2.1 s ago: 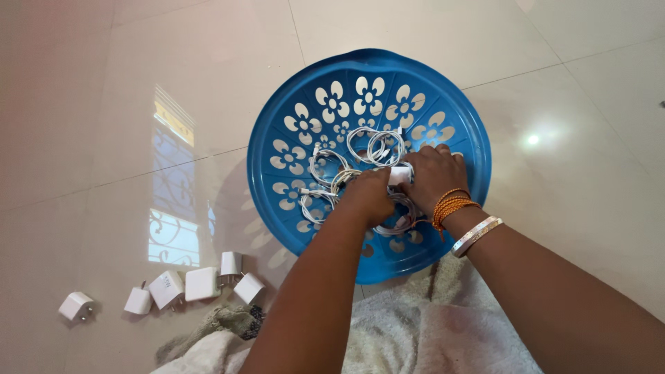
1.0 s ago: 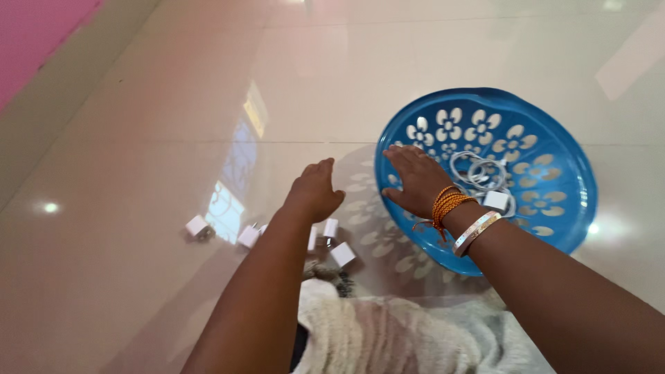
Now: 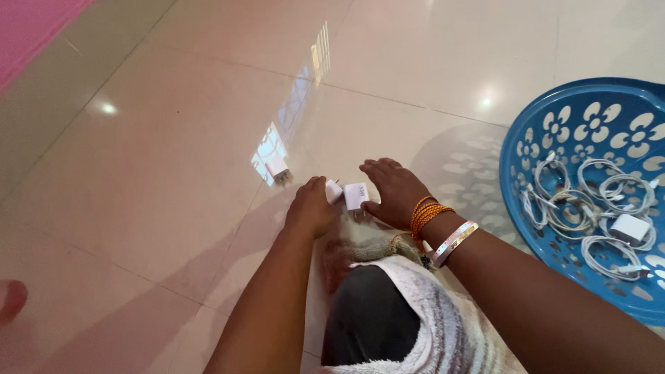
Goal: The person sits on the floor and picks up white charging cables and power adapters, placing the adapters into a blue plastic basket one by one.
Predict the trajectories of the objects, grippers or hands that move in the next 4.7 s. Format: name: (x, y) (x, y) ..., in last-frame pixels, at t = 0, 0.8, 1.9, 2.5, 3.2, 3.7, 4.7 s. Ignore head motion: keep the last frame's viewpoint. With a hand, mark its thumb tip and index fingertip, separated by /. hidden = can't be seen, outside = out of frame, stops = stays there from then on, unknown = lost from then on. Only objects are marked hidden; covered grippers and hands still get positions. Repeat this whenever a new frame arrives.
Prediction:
small white two-pin adapter: (331, 191) (324, 179) (421, 184) (519, 186) (634, 206) (590, 215) hidden
left hand: (342, 204)/(321, 179) (330, 194)/(313, 185) (424, 207)/(409, 187) (500, 206)/(509, 174) (619, 217)/(618, 195) (573, 231)/(575, 213) (525, 205)/(526, 167)
right hand: (365, 206)/(364, 166) (353, 203)/(349, 165) (429, 190)/(429, 172) (522, 206)/(528, 172) (624, 223)/(639, 201) (589, 228)/(596, 208) (567, 209)/(585, 171)

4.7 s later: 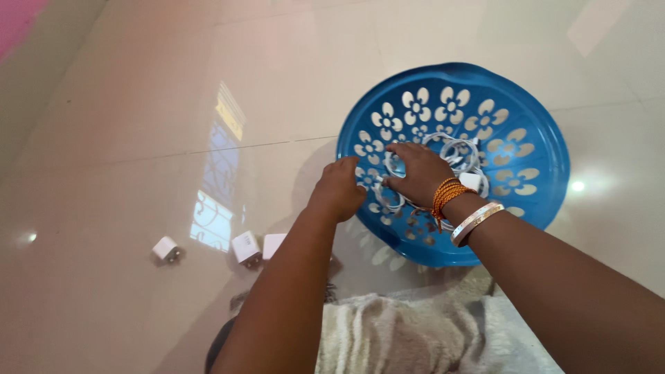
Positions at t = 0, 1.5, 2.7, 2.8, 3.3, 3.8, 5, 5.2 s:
large white adapter with printed label: (246, 247) (246, 247) (247, 232) (249, 232) (246, 228) (243, 216) (291, 185) (310, 178)
left hand: (359, 191)/(352, 160) (212, 253)/(202, 231) (247, 251)/(242, 240) (248, 252)/(244, 238) (247, 244)/(240, 230) (235, 229)/(224, 217) (284, 198)/(281, 193) (303, 195)/(290, 179)
right hand: (385, 183)/(390, 150) (245, 237)/(235, 206) (265, 250)/(261, 226) (264, 251)/(263, 228) (265, 240)/(254, 219) (251, 218)/(252, 198) (294, 197)/(299, 168) (316, 189)/(322, 165)

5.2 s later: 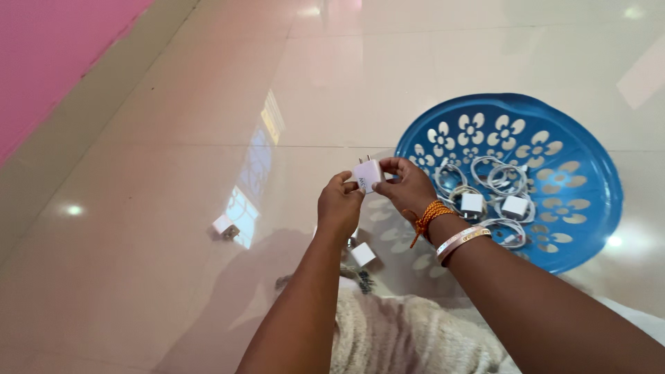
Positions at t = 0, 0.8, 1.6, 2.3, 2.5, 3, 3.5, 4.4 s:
large white adapter with printed label: (368, 176) (470, 170) (485, 174) (489, 176) (491, 174) (500, 174) stops
small white rounded adapter: (223, 225) (223, 225) (223, 225) (223, 225) (223, 225) (223, 225) (223, 225) (216, 209)
left hand: (362, 190)/(349, 175) (469, 185)/(464, 168) (491, 190)/(486, 179) (476, 184)/(468, 162) (458, 182)/(453, 157) (363, 193)/(354, 170) (296, 220)/(285, 200) (240, 233)/(228, 208)
right hand: (374, 186)/(380, 166) (484, 179)/(487, 166) (505, 190)/(503, 172) (504, 187)/(502, 166) (497, 179)/(492, 158) (443, 175)/(437, 144) (373, 192)/(363, 165) (307, 222)/(293, 204)

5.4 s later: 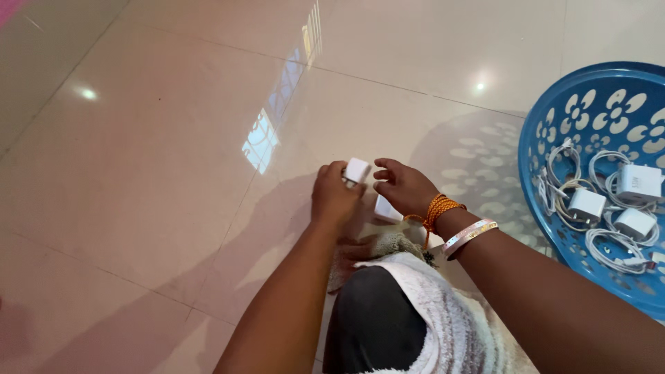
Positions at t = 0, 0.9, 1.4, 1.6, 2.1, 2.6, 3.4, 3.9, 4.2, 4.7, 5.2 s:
small white rounded adapter: (356, 171) (550, 131) (612, 165) (601, 167) (588, 170) (572, 182) stops
large square white adapter: (388, 209) (388, 209) (388, 209) (388, 209) (388, 209) (388, 209) (388, 209) (388, 213) (387, 213) (390, 206) (449, 183)
left hand: (363, 186)/(346, 166) (519, 157)/(531, 122) (590, 184)/(594, 162) (583, 186)/(578, 175) (572, 187)/(572, 170) (568, 177)/(574, 141) (390, 204)/(381, 175) (374, 179)/(358, 209) (384, 182)/(363, 210) (381, 183)/(368, 203) (426, 179)/(413, 181)
right hand: (378, 185)/(377, 162) (554, 163)/(556, 129) (619, 192)/(629, 159) (611, 190)/(619, 158) (599, 199)/(600, 165) (621, 197)/(622, 157) (471, 224)/(457, 179) (411, 234)/(406, 204) (404, 232)/(401, 209) (409, 235)/(401, 196) (485, 227)/(478, 174)

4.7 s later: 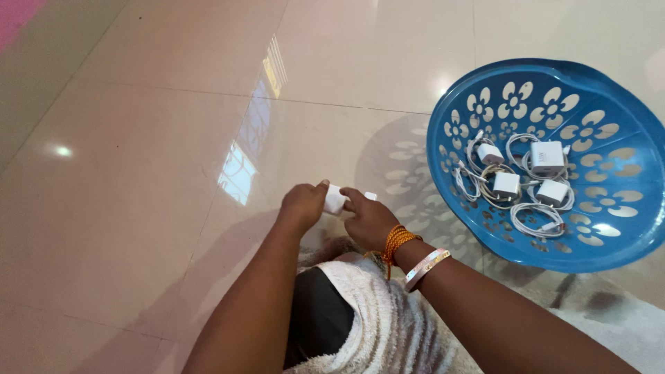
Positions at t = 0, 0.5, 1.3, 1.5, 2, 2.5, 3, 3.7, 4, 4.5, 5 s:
large square white adapter: (335, 199) (361, 167) (510, 163) (523, 182) (515, 202) (514, 207) (520, 210) (528, 215) stops
slim white power adapter: (371, 196) (371, 196) (371, 196) (371, 196) (371, 196) (371, 196) (371, 196) (371, 196) (371, 196) (372, 210) (372, 208)
left hand: (325, 181)/(320, 201) (353, 170)/(344, 173) (515, 167)/(503, 163) (521, 191)/(520, 186) (521, 216)/(514, 210) (516, 219)/(512, 216) (502, 172)/(495, 158) (379, 169)/(368, 155) (364, 174)/(352, 168) (369, 183)/(355, 207) (370, 187)/(364, 217)
right hand: (351, 222)/(342, 189) (396, 202)/(386, 158) (560, 192)/(552, 161) (570, 205)/(558, 177) (551, 216)/(543, 201) (552, 223)/(543, 205) (549, 201)/(546, 158) (434, 196)/(424, 155) (406, 202)/(395, 162) (378, 229)/(374, 195) (384, 223)/(372, 190)

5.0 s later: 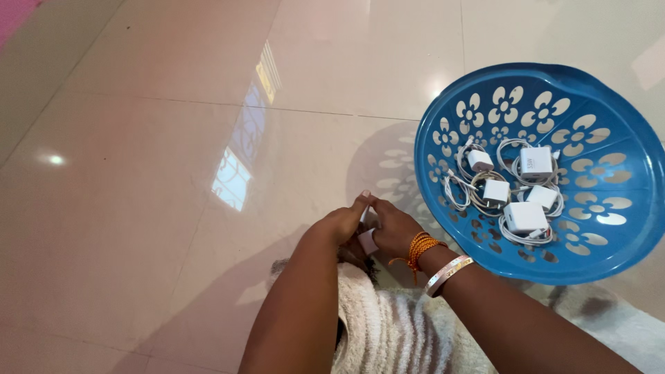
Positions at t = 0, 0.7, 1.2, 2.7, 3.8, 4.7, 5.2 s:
slim white power adapter: (368, 215) (366, 177) (460, 155) (465, 194) stops
small square white adapter: (368, 242) (368, 242) (368, 242) (368, 242) (368, 242) (387, 249) (382, 235)
left hand: (366, 193)/(360, 224) (334, 162)/(356, 177) (456, 137)/(456, 154) (464, 180)/(462, 187) (400, 184)/(393, 197) (385, 215)/(371, 238) (375, 204)/(369, 233)
right hand: (381, 230)/(367, 197) (379, 208)/(378, 172) (469, 191)/(473, 147) (505, 207)/(501, 184) (454, 227)/(444, 187) (375, 256)/(377, 238) (381, 254)/(378, 234)

